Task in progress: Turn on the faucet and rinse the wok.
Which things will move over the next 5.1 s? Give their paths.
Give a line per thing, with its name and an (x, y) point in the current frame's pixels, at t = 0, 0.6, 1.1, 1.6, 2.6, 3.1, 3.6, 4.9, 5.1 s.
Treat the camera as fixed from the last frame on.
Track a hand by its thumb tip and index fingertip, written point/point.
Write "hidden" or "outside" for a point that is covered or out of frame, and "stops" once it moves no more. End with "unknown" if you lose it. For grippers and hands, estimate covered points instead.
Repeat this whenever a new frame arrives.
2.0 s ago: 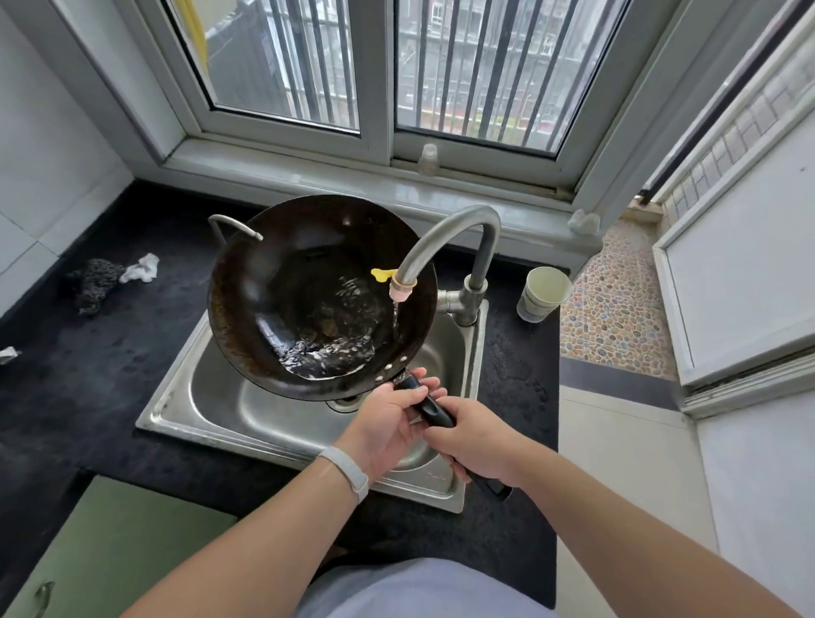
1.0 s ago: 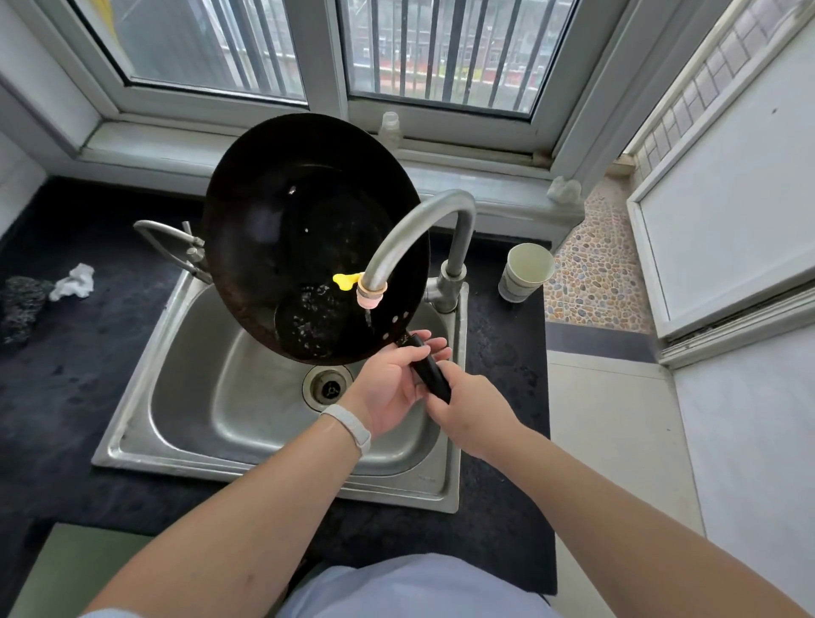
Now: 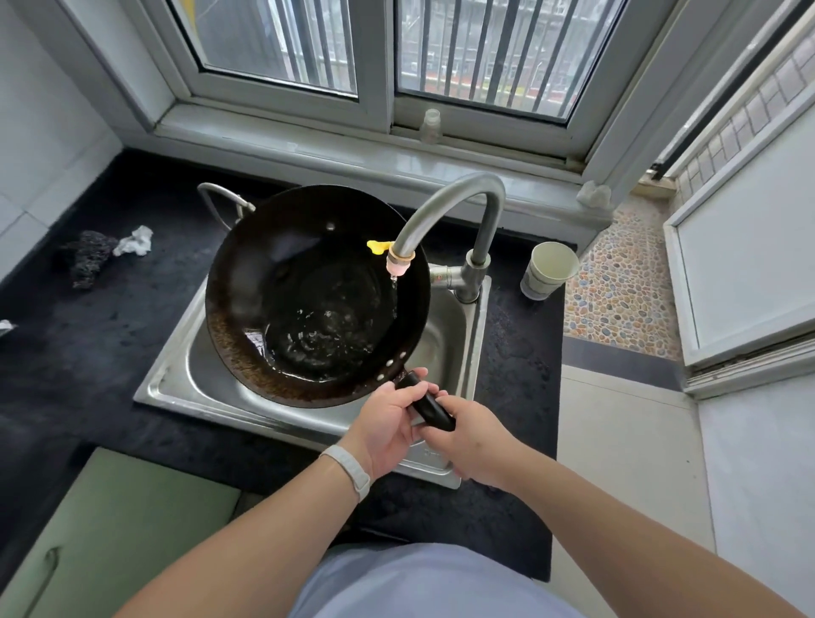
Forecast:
black wok: (318, 296) (307, 329) (348, 363) (374, 378) (417, 410) (432, 415) (378, 408) (305, 357) (304, 349)
left hand: (426, 385)/(430, 372) (427, 407)/(424, 399) (451, 434)/(449, 432) (466, 456)/(466, 463) (485, 528)/(496, 522) (492, 554)/(512, 544) (448, 520)/(466, 512) (409, 414)/(407, 414) (410, 407)/(405, 407)
right hand: (424, 427)/(421, 419) (431, 453)/(430, 447) (463, 484)/(456, 483) (467, 514)/(464, 515) (475, 597)/(483, 603) (474, 601)/(490, 610) (435, 570)/(446, 588) (419, 434)/(432, 441) (423, 434)/(434, 430)

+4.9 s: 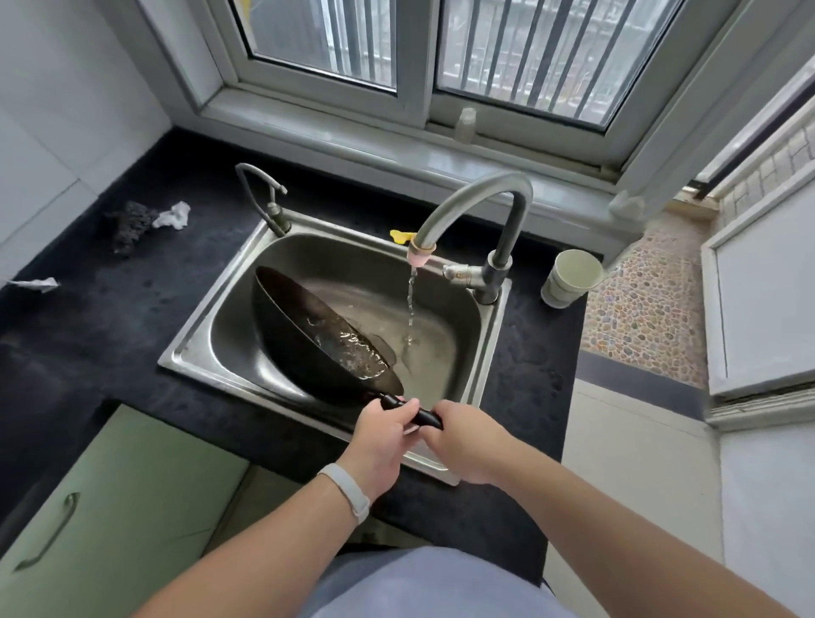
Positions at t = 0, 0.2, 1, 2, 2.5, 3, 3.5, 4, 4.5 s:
black wok: (321, 338) (320, 330) (337, 310) (359, 299) (389, 271) (402, 271) (362, 313) (359, 351) (385, 375)
left hand: (416, 405)/(414, 404) (418, 399)/(412, 398) (420, 398)/(417, 384) (437, 367)/(430, 362) (466, 342)/(462, 334) (476, 343)/(477, 338) (439, 384)/(441, 379) (426, 433)/(430, 427) (446, 471)/(448, 460)
right hand: (424, 425)/(436, 434) (427, 426)/(439, 423) (430, 426)/(425, 430) (439, 394)/(447, 409) (468, 369)/(472, 383) (484, 373)/(486, 385) (447, 414)/(453, 427) (426, 468)/(424, 480) (437, 513)/(432, 531)

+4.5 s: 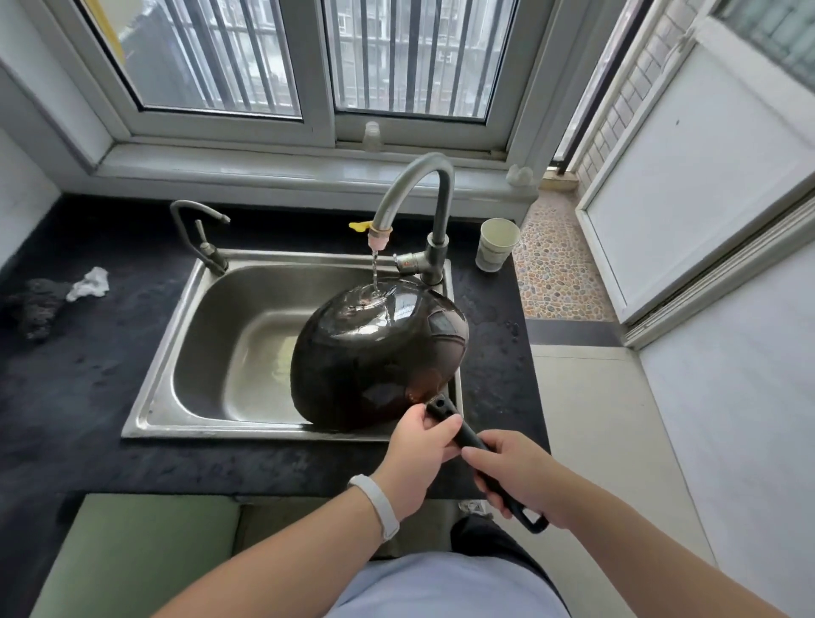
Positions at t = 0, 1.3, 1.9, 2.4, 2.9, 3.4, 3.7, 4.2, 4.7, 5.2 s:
black wok: (378, 354) (434, 343) (364, 343) (346, 338) (341, 333) (363, 316) (368, 309) (385, 311) (378, 314) (375, 320)
left hand: (457, 418)/(455, 410) (512, 438)/(506, 424) (455, 428)/(446, 399) (455, 401)/(437, 385) (450, 382)/(437, 377) (466, 378)/(449, 373) (479, 376)/(457, 372) (479, 378)/(454, 374) (481, 386)/(455, 378) (475, 396)/(450, 388)
right hand: (463, 452)/(465, 469) (507, 478)/(503, 491) (449, 449)/(441, 459) (444, 419)/(447, 426) (456, 420)/(456, 414) (479, 413)/(478, 415) (487, 410)/(483, 414) (486, 416)/(493, 418) (489, 426)/(495, 425) (480, 435)/(480, 437)

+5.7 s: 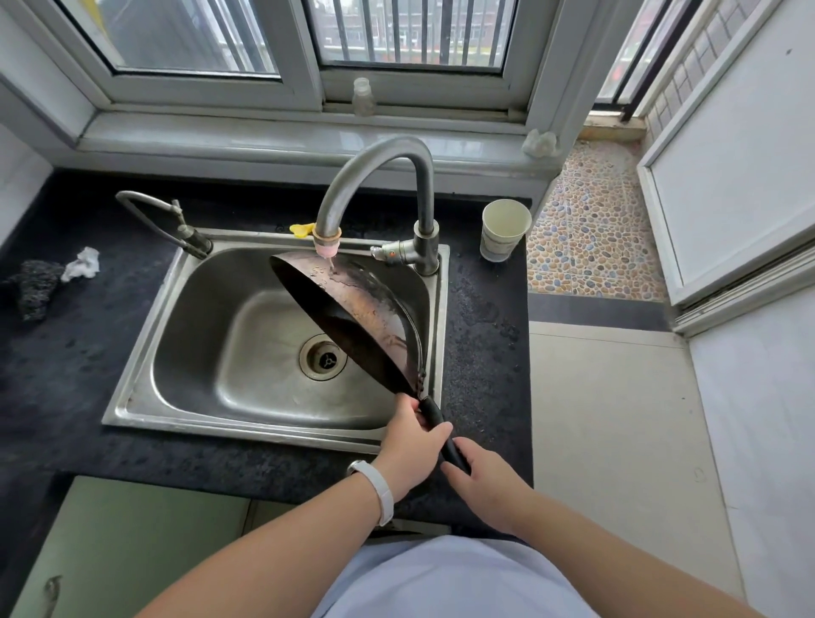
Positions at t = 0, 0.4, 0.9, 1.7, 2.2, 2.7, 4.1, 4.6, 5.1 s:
black wok: (348, 319) (344, 322) (356, 327) (309, 316) (253, 321) (213, 320) (172, 328) (174, 336) (149, 345)
left hand: (447, 421)/(426, 409) (449, 427)/(427, 416) (440, 417)/(419, 406) (394, 377)/(396, 387) (369, 376)/(362, 387) (345, 388)/(333, 393) (282, 420)/(270, 414) (278, 434)/(267, 428) (258, 444)/(246, 437)
right hand: (442, 463)/(440, 458) (443, 466)/(444, 458) (433, 460)/(437, 468) (391, 424)/(391, 439) (361, 410)/(360, 423) (333, 427)/(345, 447) (379, 289)/(361, 249) (403, 284)/(377, 246) (283, 445)/(294, 419)

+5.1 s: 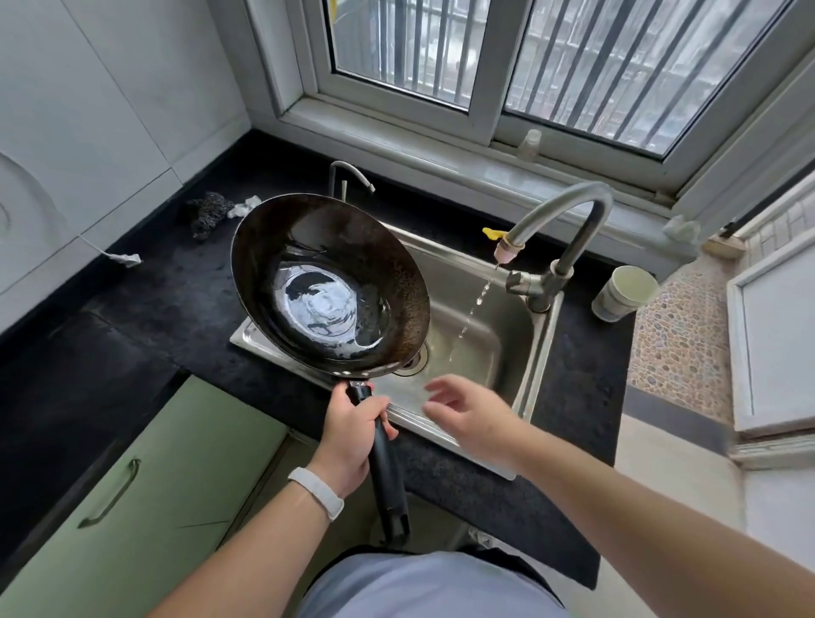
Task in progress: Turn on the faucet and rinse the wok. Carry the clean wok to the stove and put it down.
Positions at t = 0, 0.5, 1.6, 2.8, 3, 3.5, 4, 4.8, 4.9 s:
black wok: (330, 285) (321, 282) (394, 310) (377, 380) (355, 397) outside hidden hidden hidden
left hand: (383, 401)/(375, 391) (384, 397)/(375, 385) (480, 410)/(448, 396) (500, 427)/(494, 428) (495, 438)/(491, 441) (335, 590)/(316, 591) outside unknown
right hand: (418, 406)/(421, 390) (373, 464)/(368, 425) (501, 468)/(505, 465) (547, 517)/(535, 492) (544, 534)/(522, 510) outside outside unknown

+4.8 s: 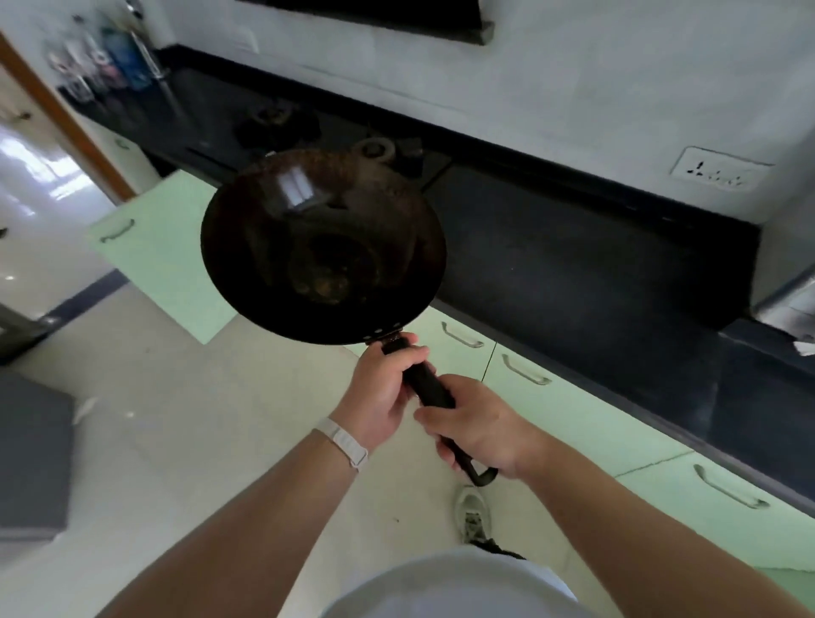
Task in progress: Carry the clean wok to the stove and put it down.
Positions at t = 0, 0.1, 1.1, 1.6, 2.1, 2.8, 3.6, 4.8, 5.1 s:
black wok: (323, 246) (321, 229) (25, 197) outside outside outside outside (4, 43) (1, 35)
left hand: (427, 352)/(418, 342) (423, 326)/(416, 318) (172, 252)/(163, 247) (84, 225)/(77, 220) (48, 176)/(46, 178) (13, 134)/(23, 139) (12, 117)/(32, 123) (12, 91)/(28, 94) (3, 83)/(21, 86)
right hand: (421, 416)/(430, 416) (425, 384)/(434, 383) (172, 288)/(180, 285) (82, 257)/(87, 255) (47, 198)/(52, 200) (12, 151)/(14, 152) outside outside outside

